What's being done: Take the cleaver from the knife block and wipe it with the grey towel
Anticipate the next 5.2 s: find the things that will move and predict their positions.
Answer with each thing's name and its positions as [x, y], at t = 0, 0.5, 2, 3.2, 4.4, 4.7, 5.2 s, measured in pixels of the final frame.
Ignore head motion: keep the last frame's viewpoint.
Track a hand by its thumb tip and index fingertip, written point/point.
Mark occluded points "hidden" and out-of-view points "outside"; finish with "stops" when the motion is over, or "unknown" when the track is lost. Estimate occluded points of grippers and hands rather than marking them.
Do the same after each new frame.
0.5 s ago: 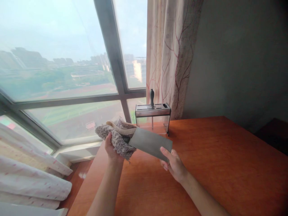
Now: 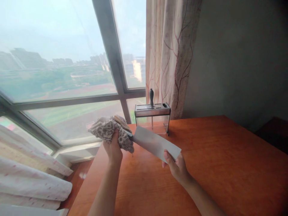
steel cleaver: [150, 141] hidden [146, 145] [149, 143] [146, 146] [145, 149] [160, 136]
fluffy grey towel: [112, 132] [129, 131] [118, 134] [120, 129] [124, 129] [116, 130] [112, 133]
left hand: [117, 131]/[114, 128] [134, 137]/[131, 133] [116, 129]/[116, 126] [125, 131]/[119, 127] [123, 130]/[121, 127] [111, 132]/[112, 126] [109, 132]/[109, 126]

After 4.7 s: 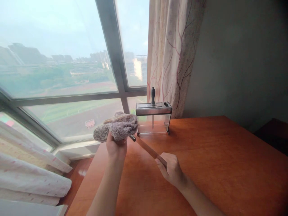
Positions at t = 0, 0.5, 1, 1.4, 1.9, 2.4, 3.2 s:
steel cleaver: [146, 147] [161, 135] [149, 142] [143, 148] [146, 142] [144, 143] [149, 140]
fluffy grey towel: [117, 128] [113, 131] [127, 136] [125, 136] [121, 139] [115, 134] [117, 138]
left hand: [112, 130]/[113, 124] [110, 129]/[110, 124] [120, 130]/[125, 127] [119, 130]/[121, 127] [118, 132]/[120, 129] [113, 129]/[115, 127] [110, 129]/[119, 125]
right hand: [158, 160]/[158, 167] [171, 153]/[165, 159] [161, 155]/[160, 168] [153, 165]/[146, 158] [159, 151]/[153, 153] [158, 153]/[153, 158] [168, 142]/[163, 144]

